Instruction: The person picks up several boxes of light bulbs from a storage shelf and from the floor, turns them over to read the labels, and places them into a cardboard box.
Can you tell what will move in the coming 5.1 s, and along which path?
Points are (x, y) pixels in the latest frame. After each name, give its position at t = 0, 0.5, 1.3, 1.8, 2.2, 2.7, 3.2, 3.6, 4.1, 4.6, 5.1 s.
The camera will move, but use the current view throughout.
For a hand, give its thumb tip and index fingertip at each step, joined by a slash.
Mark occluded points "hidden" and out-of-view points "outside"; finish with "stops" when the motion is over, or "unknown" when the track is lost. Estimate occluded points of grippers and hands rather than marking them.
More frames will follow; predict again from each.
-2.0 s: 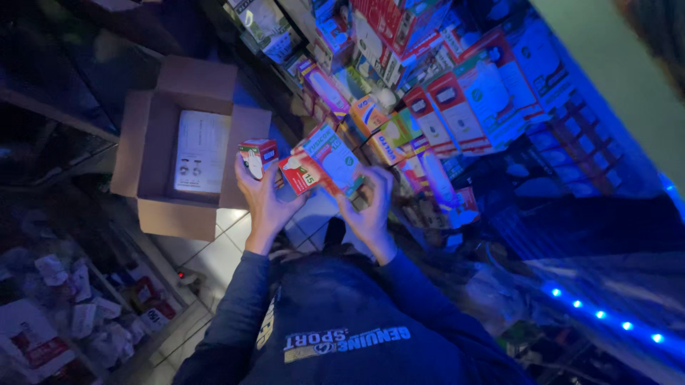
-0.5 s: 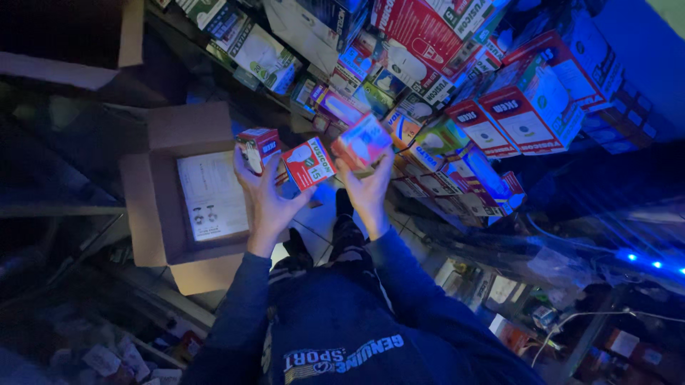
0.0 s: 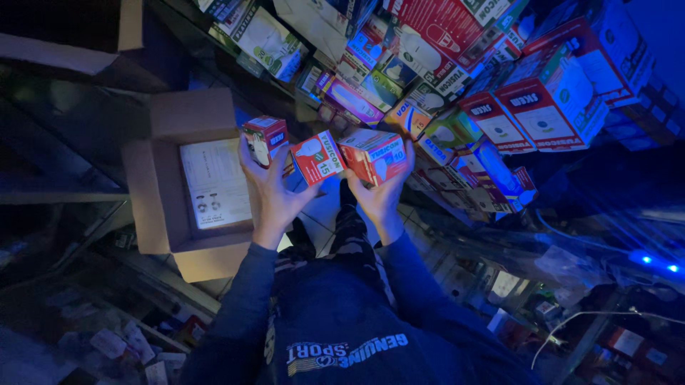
small red and white SKEM bulb box: (264, 139) (249, 165) (250, 139) (274, 117) (287, 101) (295, 86) (297, 68) (300, 58) (300, 58) (301, 56) (288, 85)
red Yusicom 15 bulb box: (318, 158) (298, 189) (304, 157) (326, 138) (339, 124) (343, 112) (348, 97) (351, 88) (352, 83) (356, 80) (336, 115)
red Yusicom 10 bulb box: (375, 156) (346, 179) (364, 121) (375, 109) (363, 89) (367, 76) (373, 60) (378, 52) (374, 60) stops
left hand: (320, 181)/(287, 146) (296, 209)/(268, 174) (308, 178)/(272, 145) (329, 163)/(295, 123) (339, 151)/(306, 107) (342, 139)/(312, 95) (347, 125)/(316, 78) (351, 115)/(322, 67) (353, 112)/(322, 66) (361, 108)/(325, 59) (338, 145)/(310, 98)
right hand: (348, 172)/(405, 145) (320, 209)/(349, 163) (350, 139)/(381, 111) (362, 128)/(390, 98) (365, 118)/(392, 85) (374, 110)/(383, 77) (382, 90)/(413, 39) (382, 87)/(421, 35) (395, 88)/(412, 55) (394, 108)/(406, 77) (362, 149)/(377, 92)

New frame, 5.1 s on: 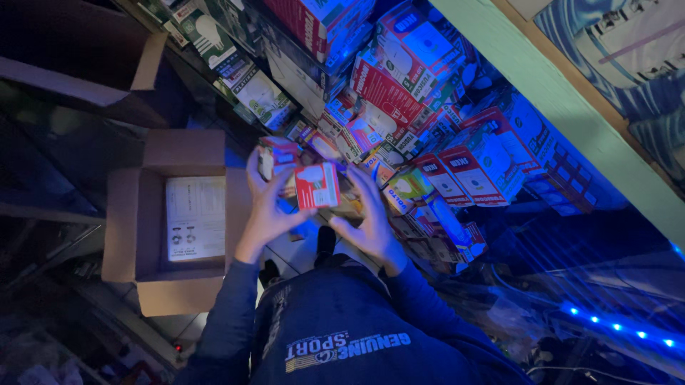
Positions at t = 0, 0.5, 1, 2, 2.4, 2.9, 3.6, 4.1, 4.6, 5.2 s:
small red and white SKEM bulb box: (277, 157) (264, 205) (304, 257) hidden hidden (416, 279) (430, 288) (427, 289) (423, 288) (440, 298)
red Yusicom 15 bulb box: (316, 186) (317, 218) (334, 264) (400, 278) (398, 290) (409, 262) (474, 240) (463, 224) (461, 215) (461, 215)
left hand: (315, 212)/(295, 170) (285, 248)/(279, 204) (323, 301)/(317, 256) (435, 348)/(420, 294) (423, 349)/(418, 304) (420, 301)/(420, 280) (428, 307)/(432, 283) (427, 308)/(432, 283) (424, 306)/(427, 282) (442, 327)/(427, 279)
right hand: (335, 218)/(351, 173) (311, 247)/(328, 189) (333, 297)/(354, 238) (451, 351)/(451, 285) (459, 330)/(428, 291) (460, 320)/(433, 277) (496, 289)/(476, 273) (487, 276)/(475, 261) (478, 278)/(476, 262) (440, 312)/(428, 287)

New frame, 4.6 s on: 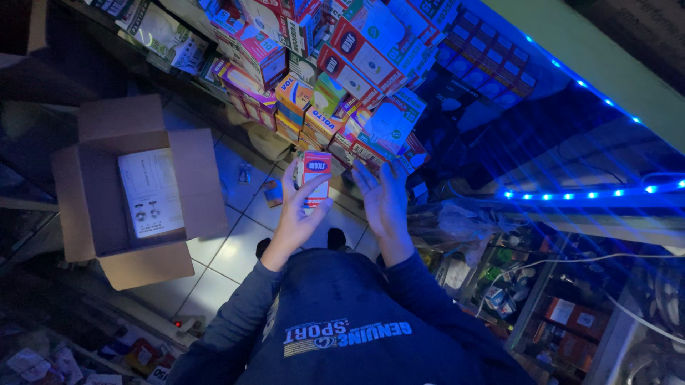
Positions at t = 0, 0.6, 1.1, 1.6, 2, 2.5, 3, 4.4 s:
small red and white SKEM bulb box: (315, 179) (327, 183) (328, 187) (364, 174) (381, 166) (412, 122) (415, 114) (321, 143)
left hand: (330, 204)/(327, 177) (335, 214)/(310, 165) (338, 216)/(308, 168) (357, 212)/(331, 168) (360, 194)/(357, 157) (397, 152)/(387, 114) (406, 152)/(395, 106) (175, 276)/(162, 258)
right hand: (386, 167)/(386, 154) (346, 207)/(337, 187) (351, 218)/(339, 180) (364, 213)/(377, 174) (368, 211)/(394, 178) (395, 174)/(425, 141) (385, 169)/(424, 131) (176, 291)/(153, 271)

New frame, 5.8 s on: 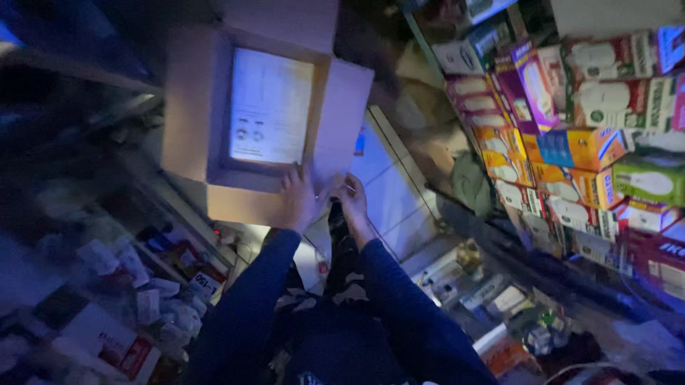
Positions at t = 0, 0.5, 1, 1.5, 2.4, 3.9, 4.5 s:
orange Volto bulb box: (360, 142) (360, 142) (360, 142) (360, 142) (355, 166) (431, 176) (516, 167)
white and blue Mitsuyama bulb box: (345, 100) (345, 100) (345, 100) (345, 100) (345, 100) (406, 148) (491, 136)
left hand: (326, 190)/(304, 158) (359, 184)/(352, 163) (363, 183)/(354, 170) (354, 171)/(340, 157) (347, 157)/(333, 145) (441, 232)/(423, 199) (591, 247)/(574, 203)
right hand: (335, 180)/(346, 163) (358, 197)/(362, 185) (363, 183)/(373, 169) (351, 177)/(366, 161) (356, 177)/(369, 157) (472, 257)/(498, 223) (633, 273)/(660, 223)

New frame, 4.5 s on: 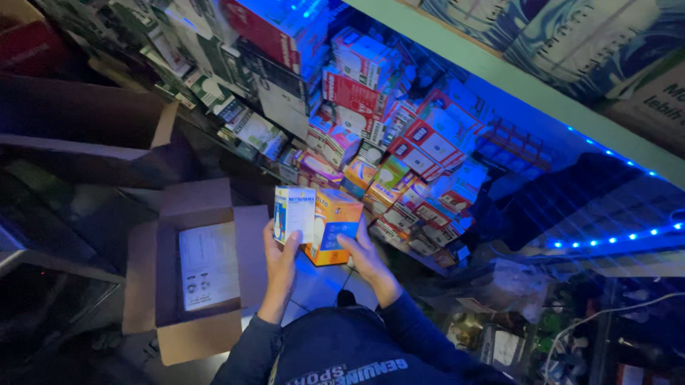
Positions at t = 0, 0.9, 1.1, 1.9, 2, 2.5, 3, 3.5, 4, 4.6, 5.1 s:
orange Volto bulb box: (334, 227) (294, 191) (274, 182) (440, 135) (458, 136) (415, 152) (317, 181) (321, 175) (318, 173) (307, 176) (301, 178)
white and blue Mitsuyama bulb box: (294, 215) (253, 200) (248, 199) (342, 152) (338, 154) (332, 153) (286, 204) (314, 191) (311, 195) hidden hidden
left hand: (295, 233)/(281, 216) (249, 216)/(242, 213) (244, 217)/(232, 212) (343, 178)/(313, 162) (341, 179)/(310, 165) (332, 176)/(307, 161) (278, 220)/(273, 216) (299, 224)/(303, 220) (297, 229)/(299, 225) (332, 264)/(329, 249) (378, 262)/(383, 244)
right hand: (340, 237)/(348, 206) (328, 221)/(324, 188) (310, 227)/(309, 186) (438, 215)/(436, 175) (457, 207)/(451, 169) (441, 202)/(443, 165) (353, 243)/(357, 200) (365, 227)/(370, 185) (360, 230)/(363, 187) (357, 234)/(353, 189) (358, 234)/(352, 189)

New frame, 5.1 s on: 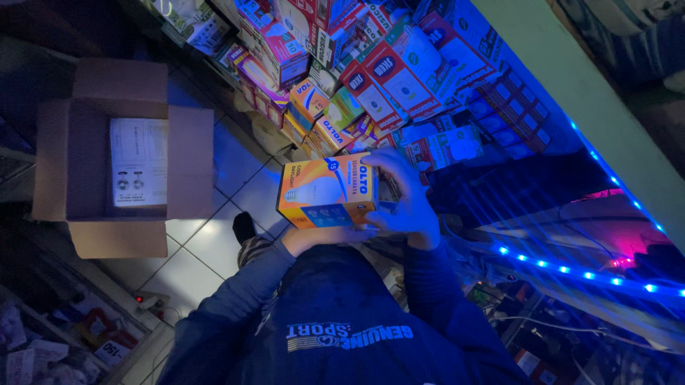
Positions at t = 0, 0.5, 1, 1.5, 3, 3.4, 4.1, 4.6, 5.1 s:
orange Volto bulb box: (329, 191) (325, 203) (301, 207) (307, 205) (324, 194) (323, 190) (322, 199) (323, 214) (327, 217)
white and blue Mitsuyama bulb box: hidden hidden (259, 179) (262, 168) (292, 149) (292, 147) (288, 146) (300, 149) (302, 158)
medium red and white SKEM bulb box: (412, 73) (412, 73) (412, 73) (412, 73) (438, 74) (438, 64) (371, 142) (339, 180) (335, 181)
left hand: (373, 233)/(381, 215) (329, 232)/(335, 211) (244, 193)/(253, 184) (244, 185)/(263, 174) (272, 162)/(293, 155) (273, 160)/(295, 155) (271, 161)/(277, 152) (289, 169)/(279, 150) (304, 186)/(280, 155)
right hand: (365, 218)/(369, 161) (361, 236)/(364, 175) (316, 231)/(319, 182) (320, 218)/(331, 173) (439, 107)/(471, 63) (439, 104)/(476, 66) (387, 158)/(414, 125) (353, 168)/(355, 138) (342, 146)/(339, 132)

